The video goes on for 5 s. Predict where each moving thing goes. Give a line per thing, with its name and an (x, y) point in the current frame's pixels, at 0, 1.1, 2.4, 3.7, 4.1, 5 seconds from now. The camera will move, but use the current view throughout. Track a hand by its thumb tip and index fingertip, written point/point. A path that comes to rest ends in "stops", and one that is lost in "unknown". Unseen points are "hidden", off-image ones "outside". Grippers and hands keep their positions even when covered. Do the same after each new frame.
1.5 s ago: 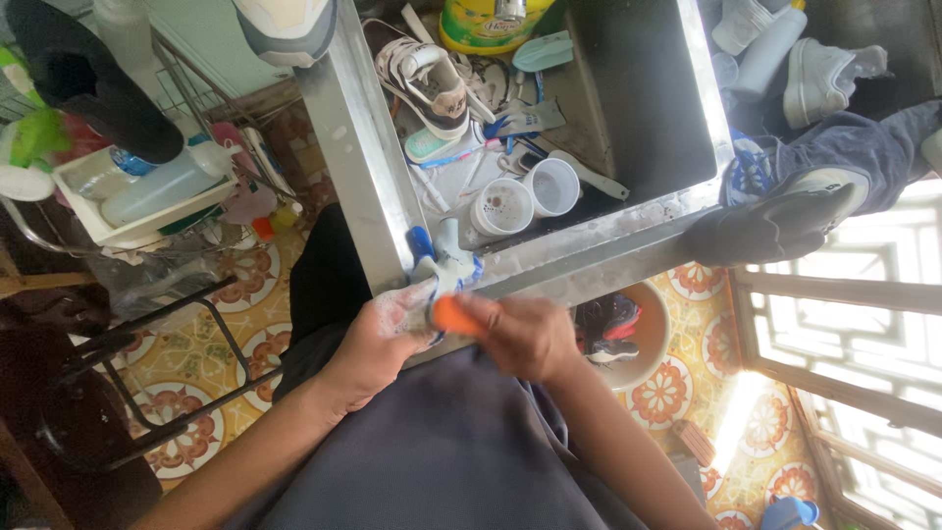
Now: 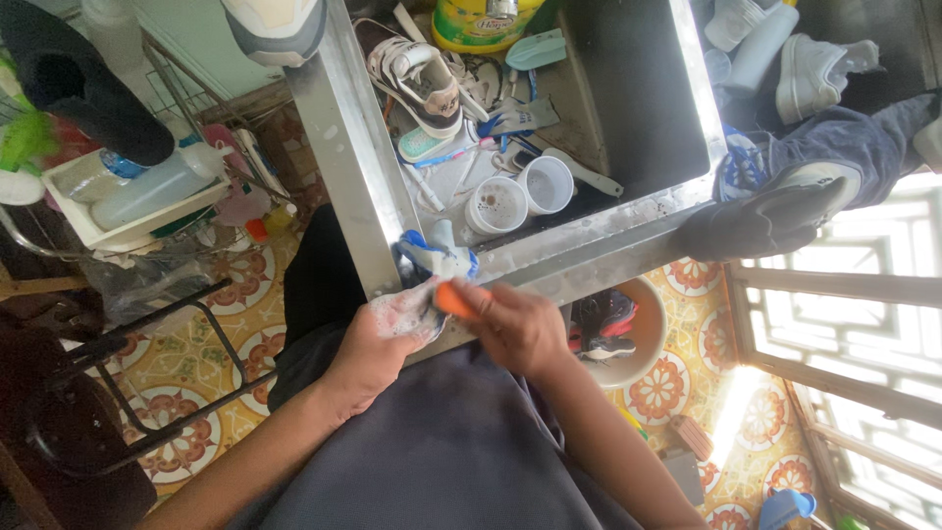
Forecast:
orange-backed scrub brush: (458, 302) (463, 279) (474, 266) hidden (510, 202) (453, 297)
left hand: (433, 325)/(445, 284) (422, 319)/(431, 286) (397, 304)/(403, 275) (403, 303)/(389, 301) (404, 315)/(428, 305) (435, 315)/(454, 272)
right hand: (467, 325)/(455, 280) (468, 306)/(458, 267) (460, 292)/(480, 256) (501, 213)/(499, 206) (510, 201)/(523, 200) (468, 314)/(457, 272)

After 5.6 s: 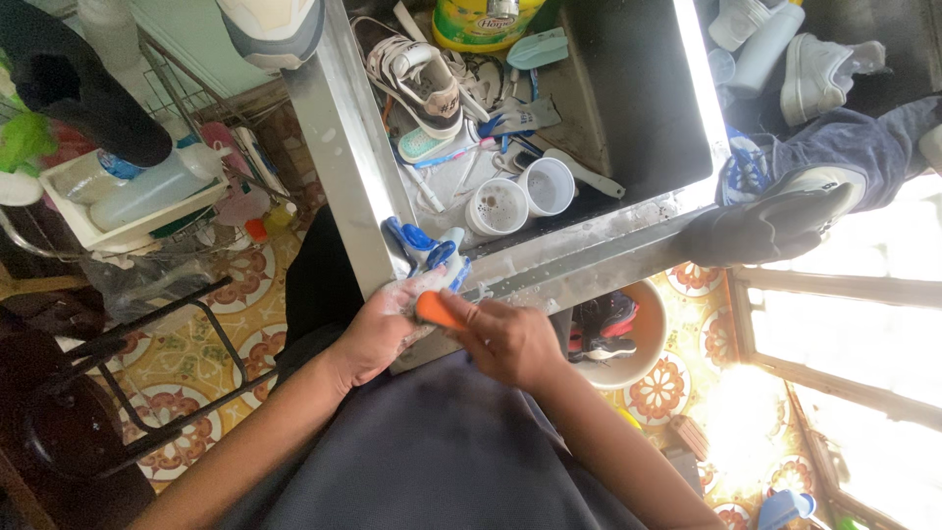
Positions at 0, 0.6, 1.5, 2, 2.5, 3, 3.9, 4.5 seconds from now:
blue and white work glove: (428, 262) (427, 262) (428, 263) (425, 262) (424, 268) (425, 273) (402, 278) (482, 274)
orange-backed scrub brush: (440, 311) (445, 311) (445, 310) (456, 298) (465, 280) (443, 312) (449, 226) (572, 264)
left hand: (429, 315)/(446, 278) (429, 319)/(448, 275) (430, 320)/(448, 277) (425, 323)/(441, 274) (425, 327)/(445, 274) (416, 344)/(434, 305) (420, 301)/(371, 280) (441, 280)/(420, 281)
right hand: (460, 321)/(449, 281) (462, 323)/(454, 284) (464, 325)/(455, 282) (464, 319)/(455, 279) (470, 310)/(468, 271) (461, 328)/(455, 288) (438, 256)/(458, 240) (513, 285)/(534, 268)

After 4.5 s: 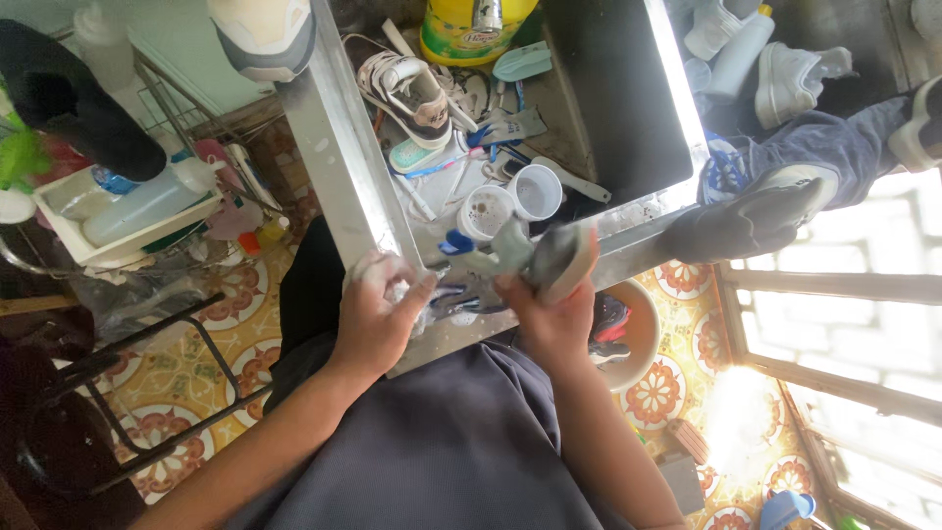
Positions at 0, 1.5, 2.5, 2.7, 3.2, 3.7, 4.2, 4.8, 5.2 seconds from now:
blue and white work glove: (474, 272) (448, 285) (432, 282) (429, 300) (432, 305) (439, 306) (433, 271) (478, 251) (475, 196)
orange-backed scrub brush: (561, 259) (551, 249) (433, 317) (482, 257) (472, 292) (448, 279) (436, 201) (455, 211) (455, 211)
left hand: (434, 279)/(414, 281) (427, 278)/(446, 275) (432, 329)/(442, 293) (424, 334)/(441, 298) (433, 345)/(452, 299) (428, 339)/(445, 283) (418, 289)/(430, 249) (463, 260)/(456, 228) (471, 176)/(477, 170)
right hand: (504, 282)/(525, 264) (509, 263)/(524, 258) (465, 321)/(461, 279) (480, 289)/(485, 248) (476, 313)/(480, 273) (469, 298)/(462, 257) (501, 220)/(456, 199) (541, 204)/(518, 207) (477, 206)/(475, 190)

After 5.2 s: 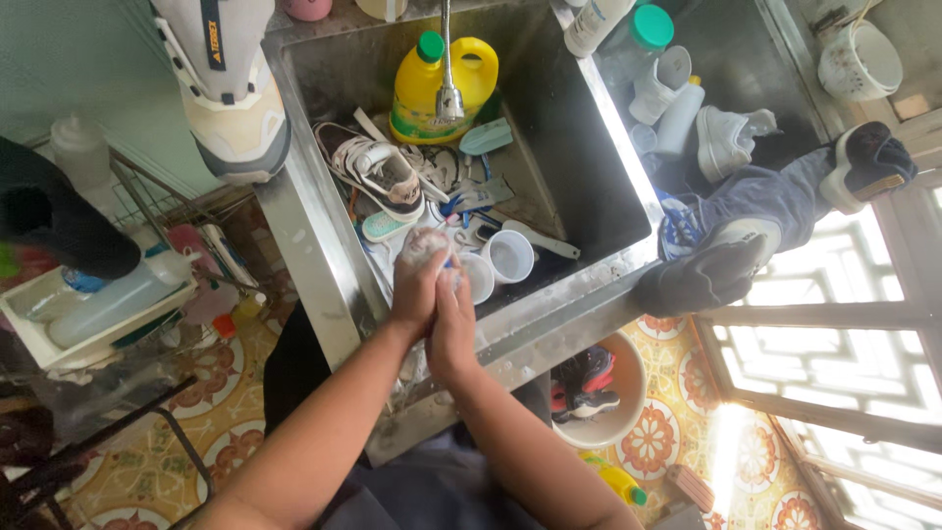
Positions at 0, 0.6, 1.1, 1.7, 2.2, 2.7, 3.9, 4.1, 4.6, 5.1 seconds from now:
blue and white work glove: (446, 265) (443, 238) (448, 220) (445, 202) (437, 205) (446, 178) (455, 163) (456, 170) (459, 192) (465, 196)
left hand: (440, 246)/(446, 237) (448, 234)/(467, 226) (447, 207)/(476, 203) (412, 156)/(430, 171) (420, 159)/(428, 183) (411, 159)/(440, 160) (430, 152)/(454, 161) (438, 142)/(471, 144) (461, 178)/(488, 173) (454, 165)/(485, 166)
right hand: (449, 276)/(445, 259) (434, 222)/(436, 183) (441, 203)/(431, 177) (497, 15)/outside (479, 9)/outside (456, 175)/(446, 172) (466, 149)/(451, 154) (461, 168)/(452, 166) (451, 182)/(448, 142) (460, 170)/(447, 151)

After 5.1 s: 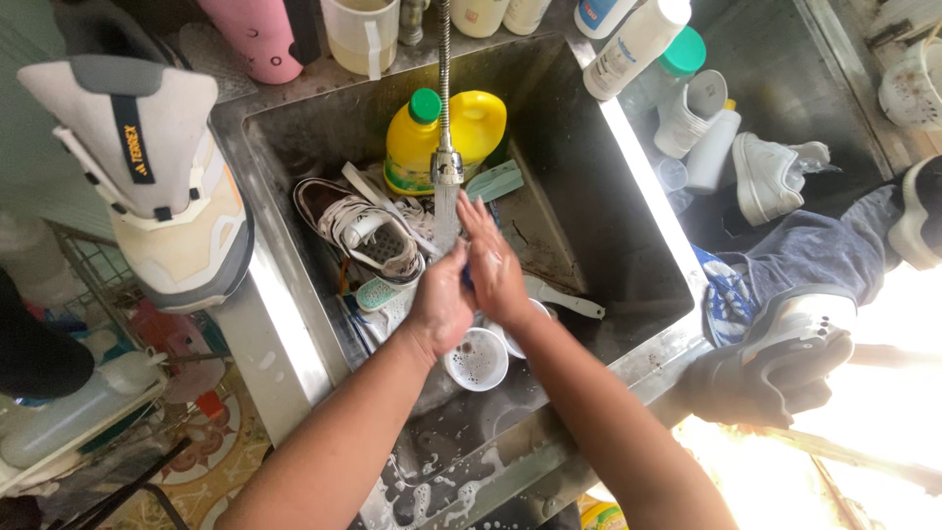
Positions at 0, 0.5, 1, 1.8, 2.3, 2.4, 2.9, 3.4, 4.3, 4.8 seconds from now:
blue and white work glove: (465, 274) (445, 249) (445, 231) (442, 221) (454, 240) (443, 227) (449, 237) (443, 226) stops
left hand: (451, 237)/(487, 227) (391, 207)/(438, 216) (388, 202)/(416, 194) (394, 206)/(423, 202) (396, 201)/(441, 200) (396, 205)/(429, 200) (411, 206)/(441, 197) (428, 204)/(444, 210) (436, 196)/(456, 203) (428, 199)/(448, 216)
right hand: (458, 250)/(441, 225) (442, 258)/(449, 223) (466, 197)/(447, 202) (470, 204)/(437, 200) (471, 199)/(441, 204) (462, 205)/(442, 203) (479, 191)/(436, 203) (441, 207)/(428, 223) (483, 199)/(441, 207) (467, 197)/(433, 205)

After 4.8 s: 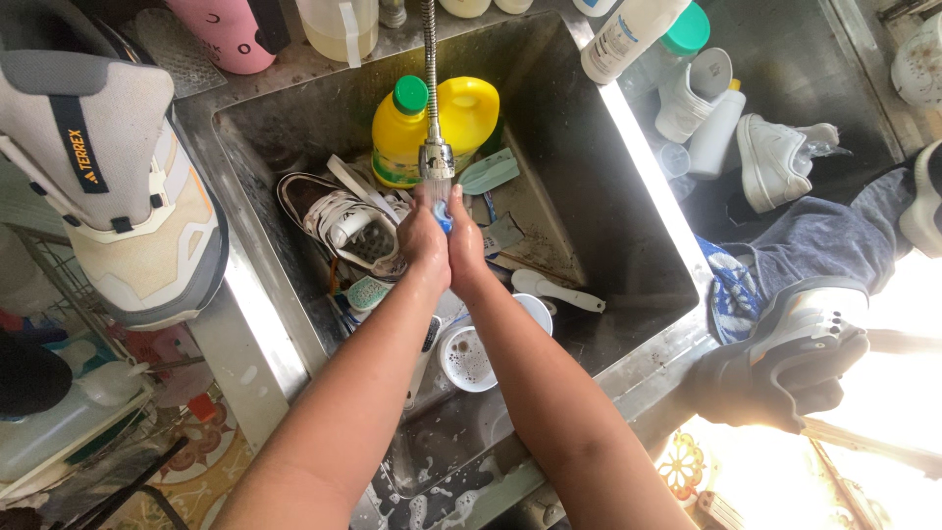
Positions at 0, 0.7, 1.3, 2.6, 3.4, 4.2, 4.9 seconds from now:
left hand: (419, 191)/(440, 208) (397, 197)/(433, 201) (382, 197)/(410, 176) (438, 190)/(450, 190) (426, 193)/(447, 190) (420, 201)/(424, 197) (443, 222)/(444, 227)
right hand: (460, 189)/(425, 197) (444, 196)/(428, 203) (437, 201)/(433, 182) (482, 187)/(446, 185) (482, 183)/(449, 191) (467, 223)/(455, 224) (457, 251)/(443, 204)

